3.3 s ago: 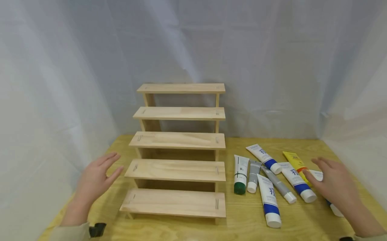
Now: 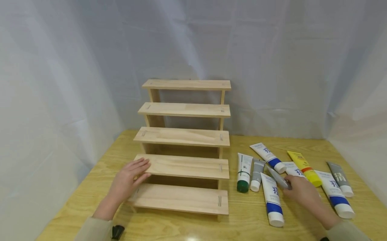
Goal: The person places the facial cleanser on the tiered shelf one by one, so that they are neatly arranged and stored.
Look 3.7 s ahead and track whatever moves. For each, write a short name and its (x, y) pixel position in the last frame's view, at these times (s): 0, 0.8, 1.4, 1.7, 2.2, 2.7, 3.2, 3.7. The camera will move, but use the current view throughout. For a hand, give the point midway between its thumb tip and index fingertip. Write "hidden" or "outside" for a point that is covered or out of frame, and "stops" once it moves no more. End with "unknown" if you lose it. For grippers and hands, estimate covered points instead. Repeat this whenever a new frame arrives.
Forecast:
gray cleanser tube with white cap: (279, 179) (274, 174) (269, 160) (270, 156) (266, 149) (263, 143) (261, 141) (254, 131)
right hand: (273, 184) (267, 176) (263, 163) (264, 158) (258, 152) (253, 146) (249, 144) (244, 137)

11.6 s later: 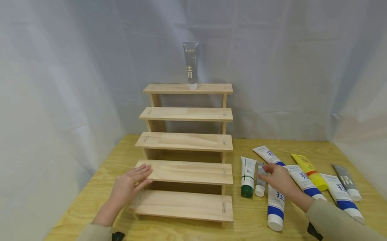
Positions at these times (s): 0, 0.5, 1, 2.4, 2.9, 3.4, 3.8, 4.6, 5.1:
gray cleanser tube with white cap: (261, 180) (261, 179) (260, 179) hidden (262, 176) (264, 178) (265, 178) (264, 163) (261, 145)
right hand: (249, 170) (250, 178) (248, 179) unknown

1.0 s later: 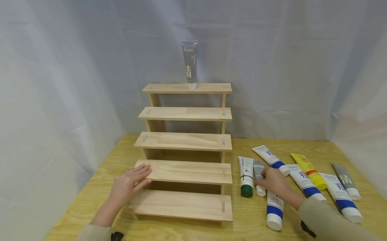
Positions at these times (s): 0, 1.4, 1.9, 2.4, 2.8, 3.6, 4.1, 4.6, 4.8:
gray cleanser tube with white cap: (259, 178) hidden (261, 176) (263, 177) (264, 177) (263, 163) (260, 145) (256, 132) hidden

